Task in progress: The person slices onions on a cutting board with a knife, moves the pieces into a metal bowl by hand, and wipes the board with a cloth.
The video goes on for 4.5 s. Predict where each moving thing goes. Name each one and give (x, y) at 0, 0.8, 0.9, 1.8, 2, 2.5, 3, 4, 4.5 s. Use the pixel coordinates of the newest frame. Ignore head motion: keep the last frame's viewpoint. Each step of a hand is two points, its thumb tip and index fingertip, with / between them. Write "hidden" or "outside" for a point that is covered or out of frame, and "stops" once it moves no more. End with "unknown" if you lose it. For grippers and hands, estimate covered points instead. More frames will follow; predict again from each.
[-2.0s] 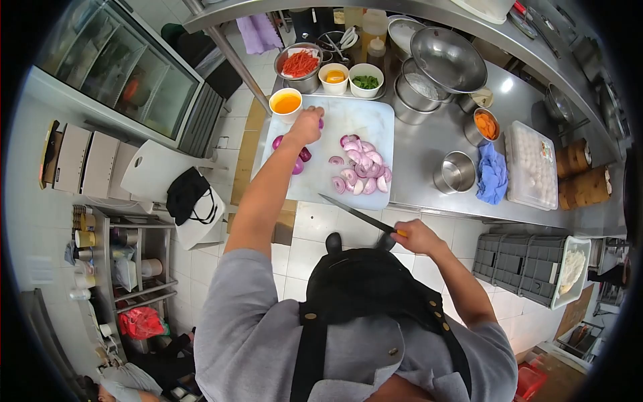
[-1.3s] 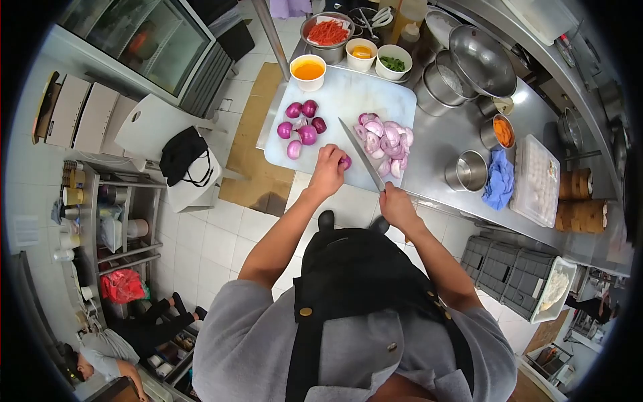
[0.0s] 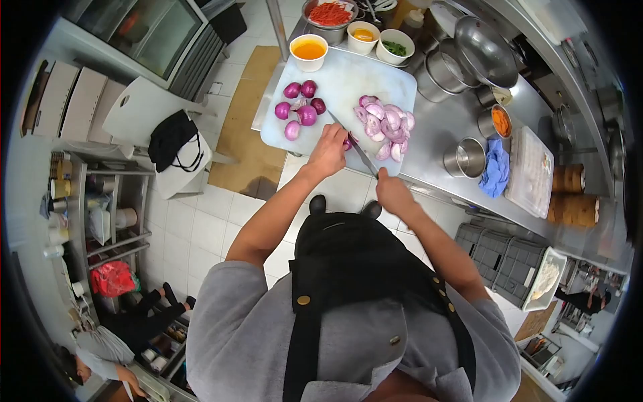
kitchen knife with orange handle: (366, 161) (368, 164) (368, 164) (359, 154) (358, 145) (366, 160) (358, 155) (352, 147) (395, 140)
left hand: (344, 147)/(346, 139) (346, 153)/(353, 143) (346, 153)/(353, 143) (348, 151)/(350, 143) (347, 151)/(349, 143) (349, 152)/(350, 142) (347, 152)/(348, 141) (348, 153)/(348, 142) (369, 129)/(386, 118)
right hand: (381, 185)/(383, 176) (376, 189)/(381, 185) (377, 189)/(381, 185) (366, 178)/(370, 172) (368, 166)/(373, 160) (373, 178)/(379, 175) (361, 181)/(366, 181) (355, 170)/(362, 164) (406, 159)/(412, 145)

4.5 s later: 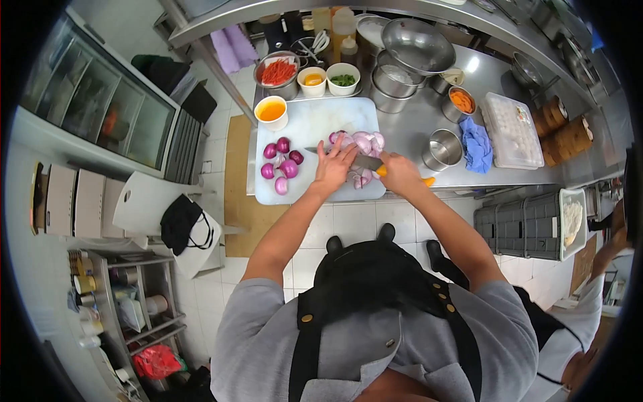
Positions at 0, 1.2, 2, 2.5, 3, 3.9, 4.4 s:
kitchen knife with orange handle: (368, 162) (355, 196) (362, 191) (358, 201) (347, 192) stops
dark red onion half: (295, 157) (295, 157) (330, 183) (331, 183) stops
left hand: (344, 162)/(355, 146) (290, 176)/(289, 155) (326, 188)/(331, 180) (326, 183)/(327, 179) (326, 184)/(325, 181) (329, 186)/(328, 182) (330, 189)/(329, 185)
right hand: (384, 175)/(385, 160) (368, 211)/(375, 212) (372, 205)/(378, 203) (368, 217)/(375, 214) (362, 211)/(364, 206) (361, 205)/(362, 199) (361, 208)/(361, 200)

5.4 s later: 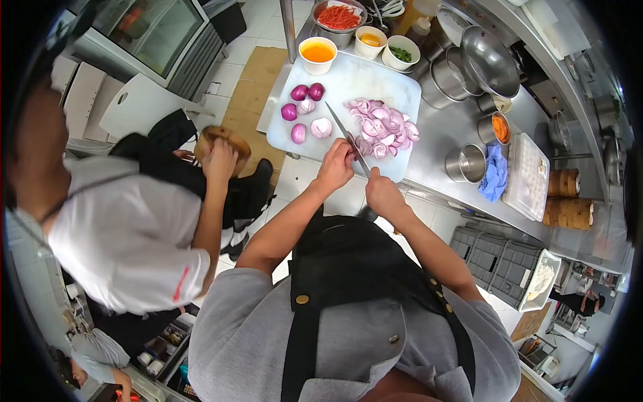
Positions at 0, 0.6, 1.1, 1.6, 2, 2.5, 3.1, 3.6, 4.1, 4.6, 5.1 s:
kitchen knife with orange handle: (361, 158) (372, 145) (438, 174) (428, 185) (449, 188) (432, 182) (384, 168) (376, 166) (374, 172) (360, 158) (382, 147)
large purple onion half: (321, 128) (321, 128) (321, 128) (321, 128) (321, 128) (321, 128) (341, 140) (345, 145) stops
left hand: (350, 156)/(352, 151) (360, 152)/(363, 139) (360, 126)/(369, 104) (356, 151)/(360, 131) (418, 156)/(423, 147) (384, 125)/(387, 105) (345, 145)/(335, 134) (347, 151)/(351, 139) stops
right hand: (373, 185)/(376, 178) (384, 167)/(388, 157) (451, 205)/(454, 195) (427, 199)/(433, 193) (444, 213)/(450, 208) (431, 205)/(436, 198) (395, 183)/(399, 184) (388, 186)/(394, 183) (384, 197)/(389, 193) (369, 183)/(374, 176) (392, 166)/(397, 160)

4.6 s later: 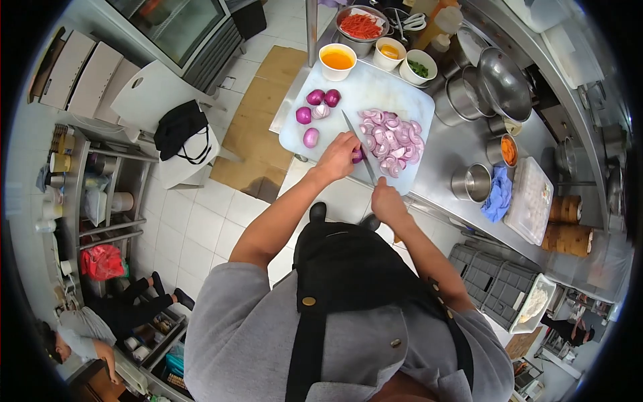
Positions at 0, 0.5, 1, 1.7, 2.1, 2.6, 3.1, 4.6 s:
kitchen knife with orange handle: (369, 168) (392, 159) (374, 164) (371, 172) (369, 168) (368, 169) (366, 168) (384, 148)
left hand: (352, 156)/(354, 150) (354, 156)/(358, 146) (357, 160)/(358, 149) (359, 162)/(361, 154) (356, 163)/(359, 156) (356, 163)/(357, 154) (355, 165)/(355, 156) (389, 164)/(396, 144)
right hand: (376, 193)/(381, 187) (400, 179)/(405, 173) (383, 186)/(385, 180) (379, 198)/(382, 191) (374, 192)/(378, 186) (374, 196)/(378, 189) (373, 198)/(377, 188) (399, 169)/(405, 156)

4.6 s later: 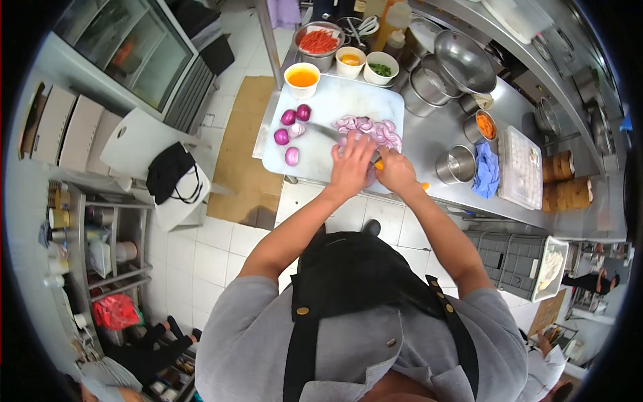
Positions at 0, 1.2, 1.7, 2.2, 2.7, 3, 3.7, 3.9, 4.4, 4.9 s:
kitchen knife with orange handle: (362, 151) (421, 140) (388, 181) (372, 171) (369, 174) (370, 186) (360, 185) (376, 170) (363, 178) (358, 178)
pale purple onion half: (292, 156) (292, 156) (293, 155) (299, 161) (337, 164) (338, 164) (337, 164) (334, 169) (341, 168) (341, 167)
left hand: (368, 165)/(371, 144) (310, 253)/(291, 252) (305, 152)/(298, 134) (307, 165)/(303, 151) (336, 166)/(336, 156) (336, 166)/(338, 159) (335, 167)/(336, 160) (337, 169)/(341, 161) (338, 173)/(340, 163) (339, 175)/(339, 164)
right hand: (380, 168)/(383, 155) (437, 169)/(435, 156) (404, 191)/(404, 187) (386, 182)/(389, 178) (379, 195)/(385, 192) (383, 208)/(387, 203) (373, 206)/(375, 200) (389, 190)/(391, 184) (379, 199)/(380, 192) (374, 200)/(376, 193)

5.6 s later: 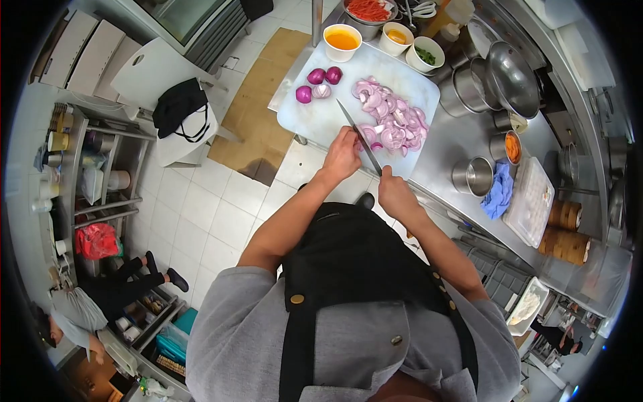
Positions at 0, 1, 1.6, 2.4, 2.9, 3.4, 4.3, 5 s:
kitchen knife with orange handle: (372, 158) (426, 140) (395, 173) (441, 92) stops
pile of sliced red onion: (392, 118) (393, 113) (392, 118) (392, 118) (394, 118) (388, 110) (394, 99) (389, 100)
right hand: (385, 187)/(388, 178) (440, 159)/(437, 148) (404, 196)/(409, 192) (481, 143)/(494, 135) (416, 165)/(438, 139) (402, 139)/(410, 106) (454, 142)/(454, 128) (404, 118)/(408, 85)

